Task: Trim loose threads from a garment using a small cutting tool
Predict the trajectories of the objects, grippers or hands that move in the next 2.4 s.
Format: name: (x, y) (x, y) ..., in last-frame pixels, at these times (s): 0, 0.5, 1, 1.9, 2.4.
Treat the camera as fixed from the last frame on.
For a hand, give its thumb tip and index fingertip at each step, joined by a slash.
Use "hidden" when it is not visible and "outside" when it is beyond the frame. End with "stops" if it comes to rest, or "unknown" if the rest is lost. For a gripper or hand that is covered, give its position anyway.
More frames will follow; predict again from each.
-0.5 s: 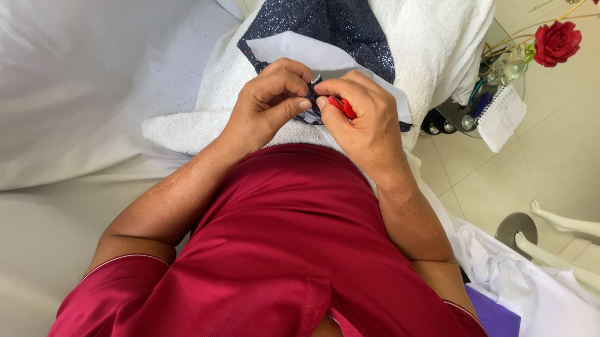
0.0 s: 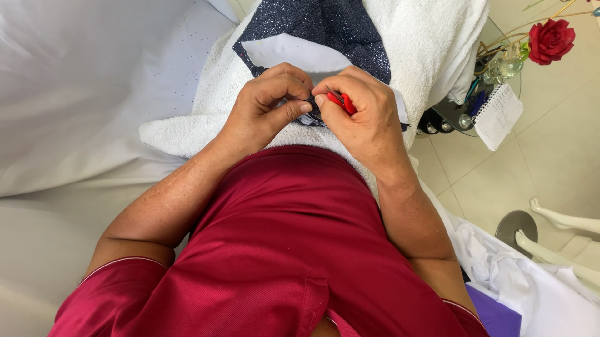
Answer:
right hand: (320, 94)/(315, 91) (325, 101)/(319, 102) (325, 109)/(322, 107) (338, 98)/(336, 84) (330, 113)/(320, 78)

